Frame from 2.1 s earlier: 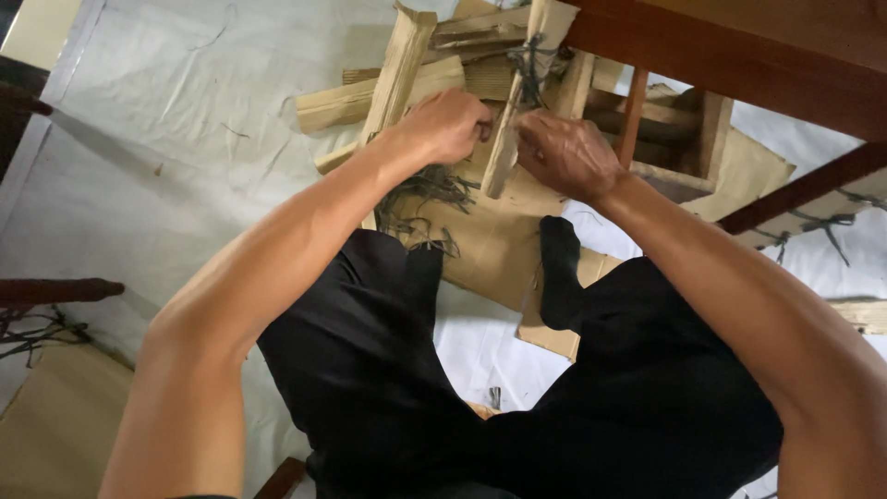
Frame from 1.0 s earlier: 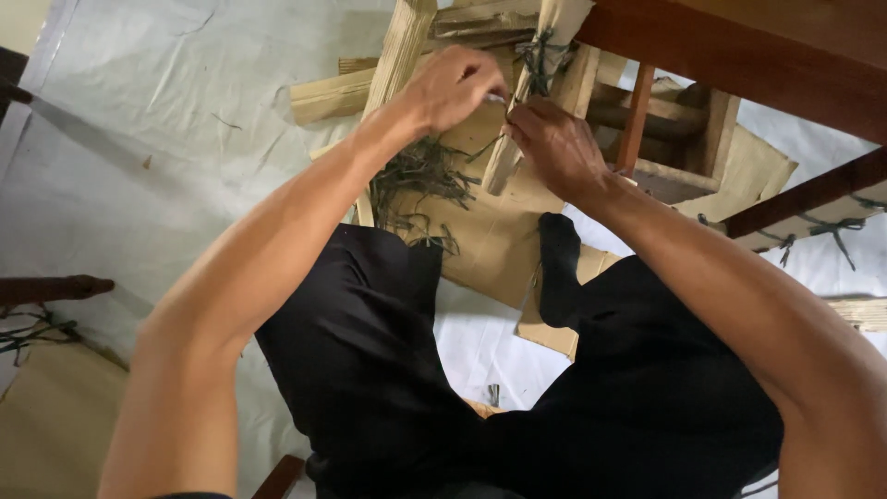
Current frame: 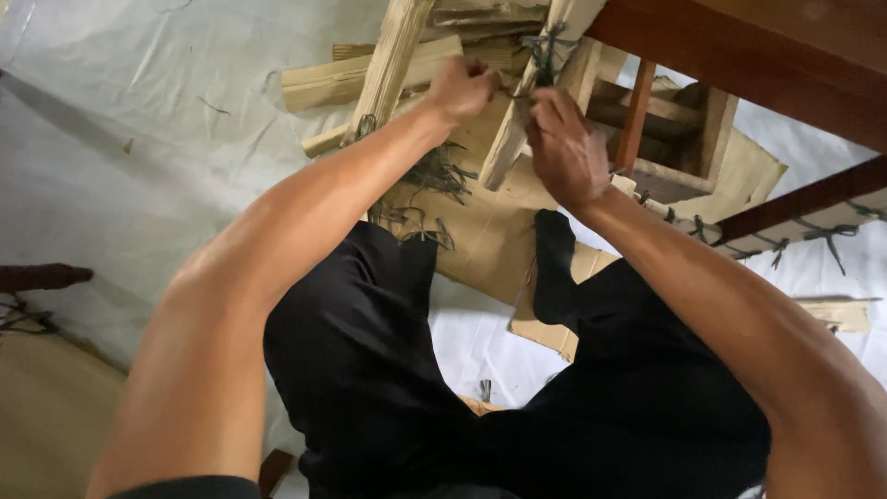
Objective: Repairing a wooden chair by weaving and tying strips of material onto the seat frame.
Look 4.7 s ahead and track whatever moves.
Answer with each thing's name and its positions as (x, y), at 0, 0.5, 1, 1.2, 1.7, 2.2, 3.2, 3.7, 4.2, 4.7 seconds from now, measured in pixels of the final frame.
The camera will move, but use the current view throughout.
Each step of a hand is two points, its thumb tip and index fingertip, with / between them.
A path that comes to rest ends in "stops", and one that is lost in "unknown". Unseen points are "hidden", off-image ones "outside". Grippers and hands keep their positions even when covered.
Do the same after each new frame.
dark plastic tying strip: (516, 96) (540, 87) (519, 87) (521, 82) (524, 84) (531, 75) (534, 88) (544, 89) (549, 81) (549, 81)
left hand: (500, 75)/(495, 98) (509, 49)/(508, 43) (504, 106)/(501, 106) (513, 91)/(512, 87) (514, 90)/(529, 78) (524, 92)/(526, 84) (508, 75)/(503, 85) (508, 57)/(507, 56) (416, 208)/(413, 203) (422, 209)/(415, 196)
right hand: (532, 116)/(535, 118) (558, 129)/(553, 123) (518, 84)/(530, 87) (525, 94)/(525, 91) (520, 102)/(523, 98) (542, 98)/(535, 90) (546, 118)/(548, 117) (554, 147)/(551, 129) (627, 303)/(630, 271) (590, 323)/(594, 297)

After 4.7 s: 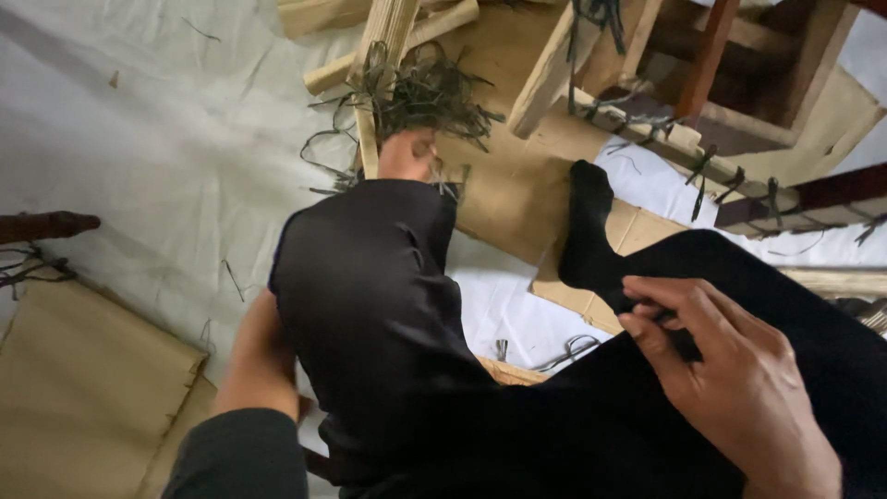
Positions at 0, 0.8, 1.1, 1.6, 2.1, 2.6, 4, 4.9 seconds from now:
dark plastic tying strip: (438, 169) (586, 184) outside outside (553, 18) (536, 74) (532, 42) (544, 50)
left hand: (436, 151)/(429, 135) (543, 140)/(562, 135) outside (548, 0)/outside (490, 74)/(491, 66) (542, 96)/(535, 90) (505, 45)/(526, 27) (533, 46)/(535, 61)
right hand: (631, 315)/(639, 282) (635, 150)/(621, 151) outside (609, 50)/(606, 53) (586, 82)/(592, 86) (536, 80)/(543, 81) (535, 60)/(529, 39) (541, 61)/(549, 60)

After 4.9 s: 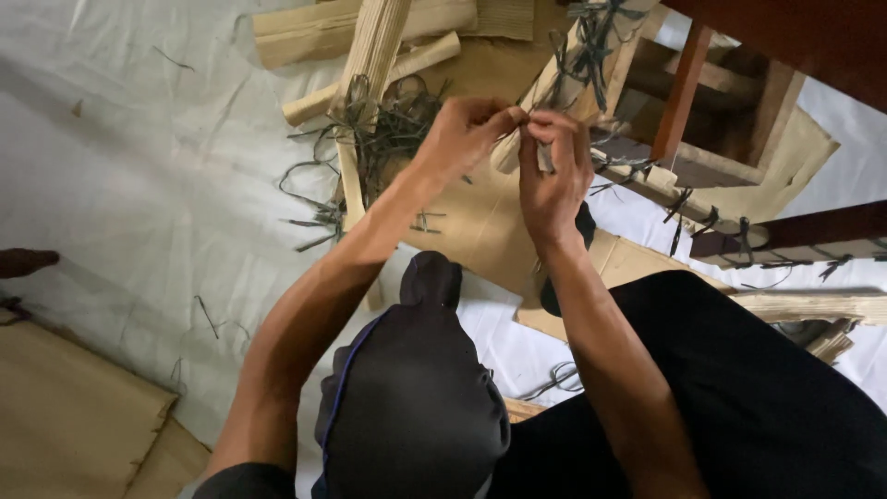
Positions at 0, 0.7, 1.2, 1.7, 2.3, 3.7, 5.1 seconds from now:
dark plastic tying strip: (528, 116) (533, 104) (533, 108) (538, 93) stops
left hand: (517, 112)/(518, 123) (523, 102)/(514, 92) (522, 104)/(526, 117) (489, 47)/(500, 54) (497, 24)/(505, 37) (529, 92)/(516, 118) (521, 103)/(519, 92)
right hand: (526, 129)/(534, 130) (533, 119)/(541, 117) (531, 120)/(541, 119) (561, 138)/(558, 131) (542, 126)/(534, 126) (507, 132)/(500, 134) (543, 110)/(529, 109)

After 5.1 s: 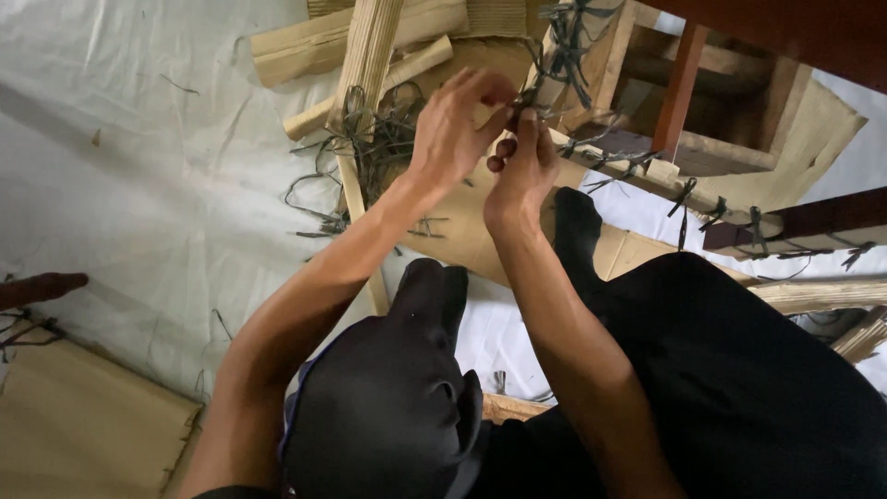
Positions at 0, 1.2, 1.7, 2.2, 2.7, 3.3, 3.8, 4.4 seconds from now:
dark plastic tying strip: hidden hidden hidden (402, 220) (429, 228) (437, 233) (497, 207) (607, 142)
left hand: (506, 110)/(503, 98) (489, 84)/(491, 63) (398, 222)/(389, 203) (391, 211)/(378, 192) (401, 225)/(410, 218) (439, 268)/(446, 253) (455, 267)/(458, 255) (439, 184)/(446, 171)
right hand: (531, 114)/(517, 114) (531, 155)/(517, 158) (474, 267)/(478, 270) (479, 262)/(484, 271) (464, 221)/(457, 232) (445, 227)/(454, 223) (499, 194)/(478, 196) (658, 123)/(653, 116)

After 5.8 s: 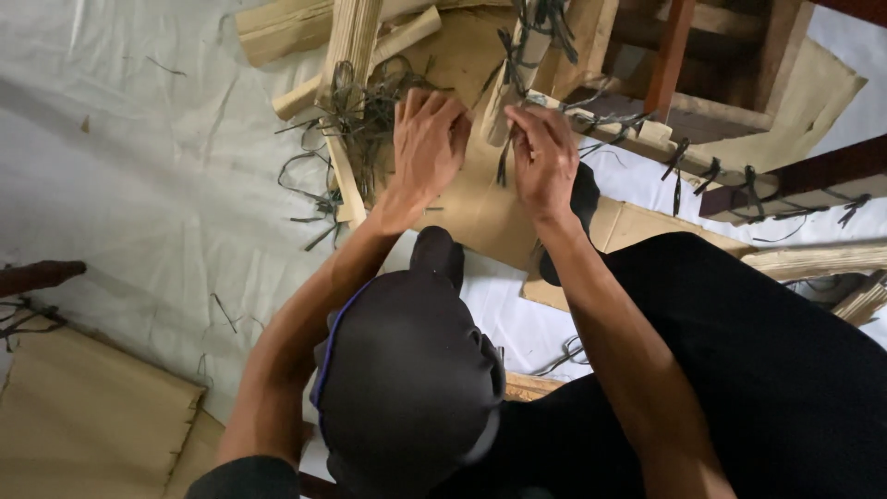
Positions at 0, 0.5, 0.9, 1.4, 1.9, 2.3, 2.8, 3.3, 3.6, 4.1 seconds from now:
dark plastic tying strip: (499, 108) (482, 113) (481, 114) (499, 100) (505, 101) (501, 101) (508, 91) (508, 85) (508, 85) (508, 94)
left hand: (465, 114)/(460, 116) (473, 157)/(470, 148) (485, 140)/(482, 136) (487, 102)/(499, 92) (489, 99)/(477, 98) (490, 97)/(496, 108) (472, 54)/(475, 62) (468, 51)/(471, 62) (467, 64)/(472, 74) (501, 103)/(495, 97)
right hand: (520, 128)/(511, 109) (496, 113)/(497, 101) (492, 124)/(485, 101) (496, 122)/(491, 111) (512, 115)/(509, 102) (501, 117)/(505, 113) (529, 125)/(528, 127) (549, 106)/(523, 107) (509, 118)/(507, 110) (503, 123)/(505, 112)

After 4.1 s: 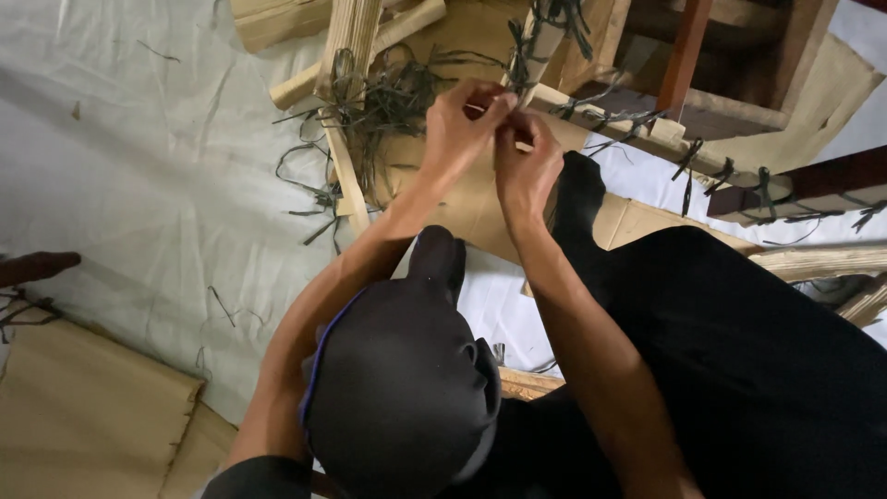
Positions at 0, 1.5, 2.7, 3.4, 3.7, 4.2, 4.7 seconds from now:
left hand: (508, 100)/(501, 94) (486, 56)/(482, 59) (502, 83)/(504, 103) (491, 90)/(488, 94) (494, 87)/(497, 76) (499, 92)/(493, 88) (493, 72)/(494, 71)
right hand: (509, 122)/(511, 110) (530, 104)/(515, 112) (496, 113)/(495, 128) (506, 106)/(496, 110) (510, 102)/(500, 102) (522, 108)/(505, 103) (533, 103)/(511, 99)

